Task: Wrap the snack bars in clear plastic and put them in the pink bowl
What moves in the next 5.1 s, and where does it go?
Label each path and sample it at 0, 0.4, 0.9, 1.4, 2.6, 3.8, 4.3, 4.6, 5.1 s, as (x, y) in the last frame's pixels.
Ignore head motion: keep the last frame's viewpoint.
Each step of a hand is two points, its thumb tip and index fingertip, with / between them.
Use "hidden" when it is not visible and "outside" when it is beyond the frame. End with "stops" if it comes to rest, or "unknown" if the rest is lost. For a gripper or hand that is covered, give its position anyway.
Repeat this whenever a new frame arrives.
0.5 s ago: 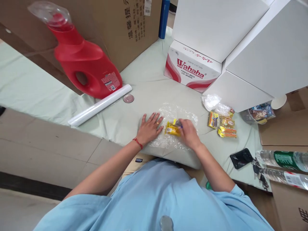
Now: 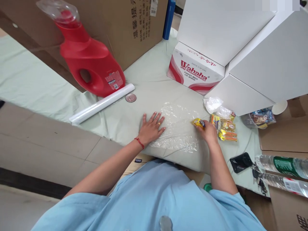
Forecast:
yellow snack bar: (197, 124) (174, 126) (177, 126) (177, 126) (177, 126) (177, 126) (174, 125) (178, 126) (178, 126)
yellow and purple snack bar: (201, 123) (177, 124) (172, 133) (176, 125) (179, 126) (179, 126) (176, 120) stops
clear plastic sheet: (177, 128) (177, 128) (177, 128) (177, 128) (177, 129) (181, 121) (181, 118) (181, 117) (180, 121)
left hand: (165, 127)/(166, 117) (165, 127)/(166, 117) (165, 127)/(166, 117) (165, 127)/(166, 117) (156, 128)/(161, 123) (163, 114)/(162, 115) (165, 124)/(168, 122) (174, 131)/(177, 127) (170, 117)/(172, 109)
right hand: (196, 124)/(200, 121) (175, 128)/(177, 121) (176, 137)/(172, 132) (179, 127)/(175, 124) (184, 134)/(184, 127) (195, 122)/(191, 120) (178, 125)/(174, 123) (184, 122)/(179, 120) (182, 121)/(177, 117)

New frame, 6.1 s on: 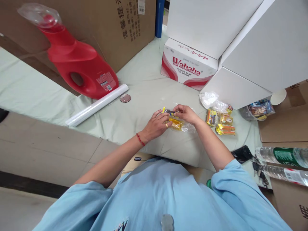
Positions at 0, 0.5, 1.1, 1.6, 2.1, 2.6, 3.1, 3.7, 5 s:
yellow and purple snack bar: (169, 112) (173, 121) (170, 120) (170, 120) (173, 128) (180, 144) (179, 120) (173, 121) (176, 122)
left hand: (168, 123)/(171, 125) (165, 120)/(168, 120) (165, 122)/(164, 115) (157, 118)/(156, 119) (153, 116)/(151, 118) (151, 123)/(163, 119) (157, 133)/(161, 131) (159, 129)/(162, 132) (168, 134)/(176, 127)
right hand: (174, 115)/(174, 113) (176, 124)/(176, 123) (175, 122)/(173, 121) (175, 122)/(173, 121) (179, 129)/(176, 128) (185, 144)/(182, 144) (182, 123)/(181, 123) (175, 125)/(175, 123) (174, 126)/(175, 123)

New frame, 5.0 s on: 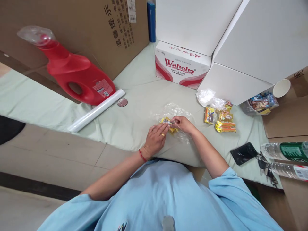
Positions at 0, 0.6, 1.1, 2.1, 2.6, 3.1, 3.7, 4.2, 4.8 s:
yellow snack bar: (170, 126) (172, 128) (172, 129) (164, 122) (164, 121) (166, 122) (170, 123) (168, 123) (162, 120)
clear plastic sheet: (174, 121) (170, 121) (171, 122) (161, 119) (163, 120) (166, 121) (172, 124) (167, 122) (161, 119)
left hand: (163, 134)/(171, 127) (164, 129)/(172, 122) (163, 130)/(174, 123) (165, 130)/(169, 130) (159, 116)/(150, 110) (161, 118)/(162, 118) (171, 133)/(172, 121) (171, 133)/(173, 123) (173, 139)/(177, 130)
right hand: (169, 126)/(171, 123) (179, 129)/(180, 128) (188, 120)/(189, 122) (169, 129)/(163, 124) (165, 128)/(162, 126) (170, 128)/(165, 129) (182, 128)/(184, 125) (176, 120)/(179, 122) (158, 123)/(163, 118)

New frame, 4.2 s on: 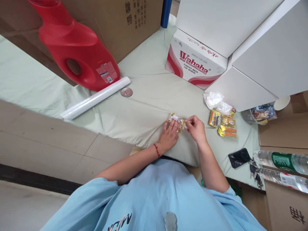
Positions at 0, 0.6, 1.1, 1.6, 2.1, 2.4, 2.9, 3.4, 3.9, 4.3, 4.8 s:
yellow snack bar: (177, 122) (172, 119) (186, 124) (182, 140) (245, 125) hidden hidden hidden (230, 112) stops
yellow and purple snack bar: (176, 119) (181, 121) (186, 122) (184, 142) (246, 124) hidden hidden hidden hidden hidden hidden
clear plastic sheet: (178, 122) (171, 118) (186, 123) (185, 141) (248, 125) hidden hidden hidden (230, 111) stops
clear plastic sheet: (224, 108) (224, 108) (224, 108) (224, 108) (224, 108) (224, 108) (224, 108) (233, 108) (191, 138) (178, 140) (181, 139)
left hand: (176, 133)/(180, 122) (177, 138)/(182, 130) (163, 140)/(166, 136) (187, 143)/(181, 134) (155, 132)/(154, 126) (153, 134)/(156, 129) (152, 135)/(156, 129) (152, 134)/(155, 130) (178, 138)/(180, 142) (179, 138)/(177, 138) (177, 134)/(171, 136)
right hand: (185, 120)/(187, 122) (164, 120)/(170, 116) (191, 126)/(194, 122) (190, 148)/(189, 141) (248, 125)/(250, 127) unknown

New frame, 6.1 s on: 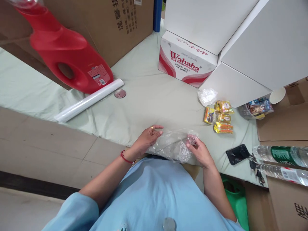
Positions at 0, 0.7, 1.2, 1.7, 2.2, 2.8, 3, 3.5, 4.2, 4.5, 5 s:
clear plastic sheet: (173, 145) (176, 137) (173, 133) (176, 130) (183, 131) (179, 129) (181, 137) (180, 129) (163, 128) (160, 130) (166, 132)
left hand: (164, 130)/(163, 128) (171, 137)/(171, 141) (154, 123)/(155, 128) (163, 123)/(159, 126) (172, 124)/(169, 124) (165, 129)/(163, 130) (160, 152)/(158, 154) (173, 150)/(171, 127) (147, 122)/(148, 125) (135, 121)/(134, 123) (151, 133)/(158, 134)
right hand: (189, 142)/(187, 138) (183, 140)/(180, 141) (195, 137)/(195, 138) (193, 127)/(193, 130) (187, 133)/(188, 136) (196, 131)/(196, 133) (199, 129)/(199, 130) (192, 127)/(192, 127) (187, 121)/(189, 124) (185, 121)/(186, 124) (185, 123)/(186, 126)

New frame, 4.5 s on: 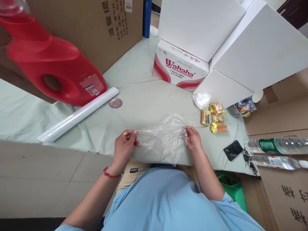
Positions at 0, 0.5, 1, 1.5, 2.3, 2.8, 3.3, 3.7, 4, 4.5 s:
clear plastic sheet: (166, 138) (173, 139) (180, 140) (174, 137) (173, 130) stops
crumpled whitish plastic wad: (202, 100) (202, 100) (202, 100) (202, 100) (202, 100) (202, 100) (202, 99) (202, 100) (200, 99) (225, 91)
left hand: (139, 131)/(136, 133) (158, 142)/(164, 142) (161, 138)/(163, 129) (164, 127)/(165, 119) (161, 126)/(160, 115) (163, 118)/(163, 110) stops
right hand: (187, 126)/(188, 128) (187, 128)/(188, 130) (199, 130)/(197, 129) (193, 126)/(192, 124) (193, 140)/(196, 132) (174, 121)/(175, 113) (202, 104)/(206, 101) (213, 99)/(211, 97) (201, 102)/(204, 96) (218, 96)/(220, 96)

